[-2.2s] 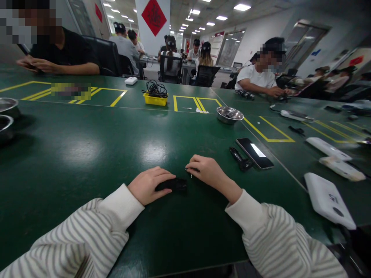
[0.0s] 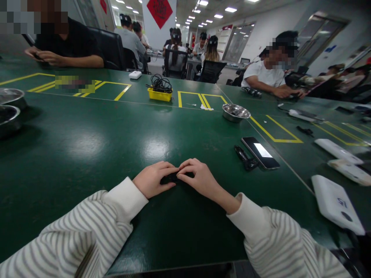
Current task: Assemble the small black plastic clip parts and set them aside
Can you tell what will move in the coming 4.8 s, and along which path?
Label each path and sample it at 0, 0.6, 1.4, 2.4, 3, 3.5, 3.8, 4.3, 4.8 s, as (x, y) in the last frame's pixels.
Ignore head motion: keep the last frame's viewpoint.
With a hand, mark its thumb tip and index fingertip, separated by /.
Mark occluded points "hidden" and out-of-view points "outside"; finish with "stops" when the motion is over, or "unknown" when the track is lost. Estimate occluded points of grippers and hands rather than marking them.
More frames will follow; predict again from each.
right hand: (179, 175)/(178, 177) (179, 177)/(178, 178) (196, 170)/(193, 170) (196, 171)/(194, 175) (182, 176)/(181, 177) (180, 177)/(179, 178) (180, 178)/(179, 179) (181, 177)/(181, 178) (200, 163)/(198, 162)

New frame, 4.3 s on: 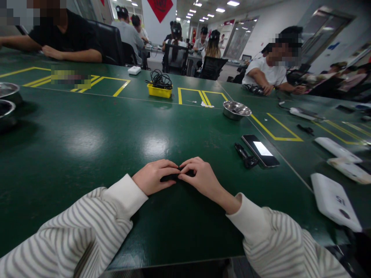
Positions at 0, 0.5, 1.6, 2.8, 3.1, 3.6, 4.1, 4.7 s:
black plastic clip: (177, 175) (177, 175) (178, 173) (148, 168) (116, 162) (97, 150) (93, 151) (88, 149)
black plastic clip: (241, 151) (241, 151) (241, 151) (241, 151) (241, 151) (241, 151) (231, 147) (174, 165)
left hand: (175, 180)/(181, 173) (175, 180)/(180, 173) (175, 180)/(179, 173) (148, 172)/(152, 165) (115, 166)/(118, 159) (95, 155)/(95, 147) (104, 155)/(90, 142) (171, 168)/(171, 157)
right hand: (181, 174)/(181, 175) (200, 160)/(198, 159) (184, 172)/(182, 175) (156, 169)/(152, 166) (122, 164)/(120, 160) (183, 148)/(181, 146) (231, 147)/(228, 146) (178, 172)/(176, 160)

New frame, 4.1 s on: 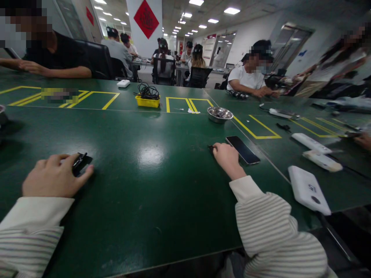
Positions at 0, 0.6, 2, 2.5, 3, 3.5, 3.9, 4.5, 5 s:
black plastic clip: (216, 149) (161, 170) (165, 179) (165, 180) (164, 177) (164, 178) (165, 178) stops
left hand: (93, 167)/(79, 155) (160, 174)/(159, 163) (164, 185)/(168, 173) (164, 186)/(169, 175) (165, 185)/(169, 174) (165, 185)/(170, 174) (164, 185)/(170, 177) stops
right hand: (216, 149)/(215, 148) (166, 177)/(164, 166) (179, 162)/(178, 163) (175, 171)/(174, 172) (168, 178)/(168, 180) (168, 179)/(167, 181) (169, 177)/(168, 177) (175, 167)/(174, 167) (195, 178)/(193, 179)

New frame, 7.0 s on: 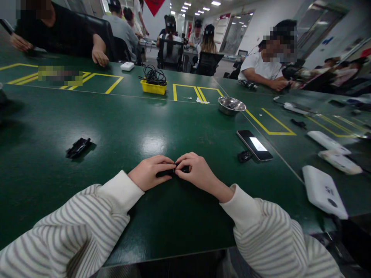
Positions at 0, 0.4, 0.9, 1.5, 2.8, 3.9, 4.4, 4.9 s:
black plastic clip: (173, 171) (174, 171) (174, 170) (173, 170) (174, 169) (96, 158) (90, 155) (90, 153)
black plastic clip: (245, 156) (245, 156) (245, 156) (245, 156) (245, 156) (245, 156) (245, 156) (226, 151)
left hand: (171, 175)/(177, 168) (171, 176)/(177, 169) (171, 176)/(176, 168) (171, 176)/(176, 169) (169, 173)/(175, 166) (89, 166)/(94, 155) (92, 160)/(97, 146) (158, 176)/(165, 170)
right hand: (177, 171)/(177, 173) (178, 171)/(177, 173) (183, 157)/(182, 159) (191, 159)/(190, 161) (179, 174)/(176, 168) (105, 163)/(102, 156) (218, 149)/(213, 146) (222, 149)/(216, 148)

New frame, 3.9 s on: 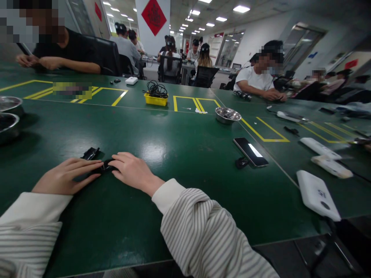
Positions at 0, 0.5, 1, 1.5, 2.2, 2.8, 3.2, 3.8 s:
black plastic clip: (242, 162) (242, 162) (224, 158) (173, 168) (178, 160) (172, 177) (174, 182) (172, 180)
left hand: (97, 174)/(104, 163) (101, 168)/(108, 155) (162, 183)/(168, 177) (174, 174)/(175, 165) (177, 161)/(179, 150) (171, 181)/(171, 173) (171, 187)/(180, 174) (172, 186)/(177, 174)
right hand: (113, 171)/(110, 164) (217, 156)/(211, 153) (220, 156)/(215, 155) (182, 161)/(174, 157) (182, 168)/(180, 160) (187, 166)/(186, 167) (183, 166)/(184, 167) (184, 173)/(182, 174)

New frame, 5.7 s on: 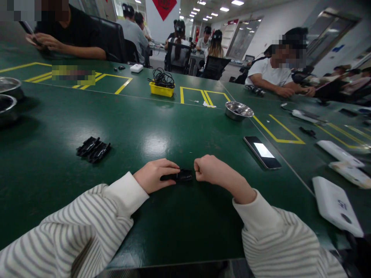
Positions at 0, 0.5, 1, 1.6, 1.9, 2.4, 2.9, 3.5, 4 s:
black plastic clip: (178, 176) (177, 174) (178, 174) (177, 174) (178, 173) (178, 169) (177, 170) (176, 168) (133, 163)
left hand: (175, 181)/(181, 173) (175, 179)/(181, 172) (174, 179)/(181, 172) (175, 180)/(180, 172) (175, 179)/(181, 172) (173, 176)/(179, 169) (173, 176)/(178, 169) (171, 174)/(176, 167) (129, 173)/(134, 164)
right hand: (200, 173)/(198, 175) (182, 175)/(179, 175) (181, 175)/(179, 177) (192, 153)/(191, 151) (192, 153)/(191, 156) (183, 168)/(182, 171) (182, 170)/(180, 171) (181, 174)/(177, 170) (138, 168)/(134, 165)

